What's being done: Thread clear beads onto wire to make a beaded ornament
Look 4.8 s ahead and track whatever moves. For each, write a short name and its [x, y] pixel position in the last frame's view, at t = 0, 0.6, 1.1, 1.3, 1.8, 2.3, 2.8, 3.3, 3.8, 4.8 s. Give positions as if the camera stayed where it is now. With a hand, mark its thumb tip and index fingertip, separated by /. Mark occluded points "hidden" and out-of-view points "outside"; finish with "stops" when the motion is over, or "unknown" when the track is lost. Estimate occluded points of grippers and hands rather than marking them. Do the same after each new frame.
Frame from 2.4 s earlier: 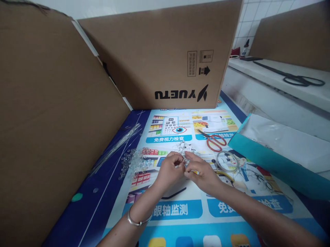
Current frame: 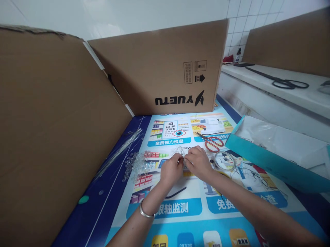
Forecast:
clear bead and wire ornament: [183, 154] [186, 153] [186, 154] [186, 154] [187, 154] [186, 155] [186, 159] [186, 160] [187, 161] [187, 163]
left hand: [182, 160]/[183, 160] [184, 163]/[187, 165] [183, 166]/[185, 166] [181, 163]/[184, 163] [180, 163]/[184, 157] [181, 158]/[183, 156] [182, 159]/[182, 158] [183, 162]/[183, 161] [183, 164]/[182, 163] [185, 166]/[183, 165]
right hand: [187, 159]/[186, 161] [188, 167]/[186, 168] [187, 178]/[186, 180] [188, 177]/[187, 178] [188, 174]/[187, 176] [189, 169]/[186, 172] [192, 159]/[190, 161] [190, 162]/[188, 166] [190, 162]/[189, 165] [191, 166]/[190, 169]

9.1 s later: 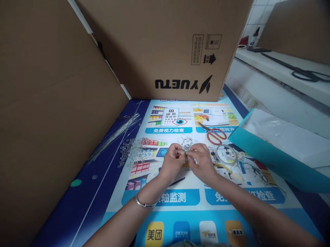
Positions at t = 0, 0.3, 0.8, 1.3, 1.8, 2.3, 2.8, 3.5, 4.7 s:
clear bead and wire ornament: [186, 147] [187, 147] [188, 148] [188, 149] [188, 149] [188, 150] [188, 150] [191, 154] [188, 154]
left hand: [186, 156]/[183, 151] [186, 155]/[183, 150] [186, 156]/[183, 149] [187, 159]/[187, 154] [188, 155]/[184, 150] [187, 153]/[183, 151] [188, 155]/[184, 152] [185, 156]/[190, 152] [184, 151]/[184, 144]
right hand: [191, 157]/[187, 158] [192, 156]/[189, 158] [192, 157]/[190, 157] [193, 158]/[193, 159] [192, 158]/[191, 158] [193, 156]/[190, 157] [193, 157]/[192, 160] [204, 153]/[203, 155] [196, 151]/[193, 151]

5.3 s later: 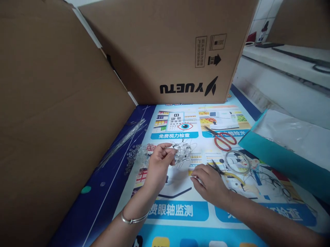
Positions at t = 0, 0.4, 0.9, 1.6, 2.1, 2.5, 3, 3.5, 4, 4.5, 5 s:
clear bead and wire ornament: [181, 154] [188, 153] [193, 157] [193, 154] [195, 156] [194, 155] [193, 154] [194, 156] [196, 157] [197, 159] [198, 156]
left hand: [175, 151]/[172, 146] [182, 156]/[177, 148] [188, 163]/[183, 153] [186, 159]/[182, 149] [190, 163]/[185, 152] [189, 163]/[184, 152] [186, 160]/[182, 152] [187, 161]/[183, 152] [193, 164]/[187, 155] stops
right hand: [195, 179]/[192, 177] [198, 167]/[198, 164] [201, 163]/[201, 166] [197, 175]/[198, 171] [202, 169]/[198, 167] [204, 166]/[200, 164] [206, 164]/[202, 163] [204, 166]/[203, 166] [202, 164]/[201, 165] [202, 165]/[203, 169] [206, 162]/[206, 165]

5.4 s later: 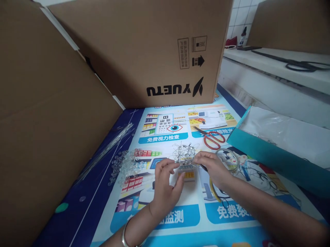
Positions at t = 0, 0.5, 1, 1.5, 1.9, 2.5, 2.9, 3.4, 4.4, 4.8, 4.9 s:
left hand: [182, 174]/[180, 165] [181, 167]/[181, 163] [179, 165]/[180, 167] [179, 165]/[180, 167] [178, 165]/[180, 167] [178, 165]/[179, 167] [175, 163]/[176, 166] [177, 163]/[178, 167] [178, 165]/[179, 168] stops

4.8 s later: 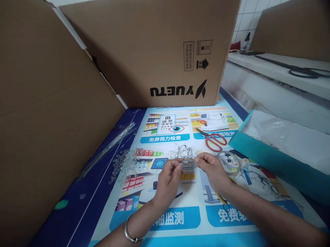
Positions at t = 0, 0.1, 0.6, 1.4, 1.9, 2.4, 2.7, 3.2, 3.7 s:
yellow-handled pliers: [219, 192] [219, 192] [219, 192] [219, 192] [219, 192] [217, 181] [212, 176] [221, 168] [209, 180]
left hand: [180, 166]/[181, 169] [180, 166]/[181, 169] [179, 166]/[180, 169] [182, 167]/[181, 163] [178, 166]/[179, 163] [176, 164]/[176, 162] stops
right hand: [197, 159]/[198, 162] [197, 159]/[198, 162] [197, 159]/[198, 163] [197, 163]/[198, 165] [199, 160]/[199, 163] [213, 189]/[213, 175] [217, 181]/[213, 175] [220, 170]/[214, 168] [206, 185]/[203, 181]

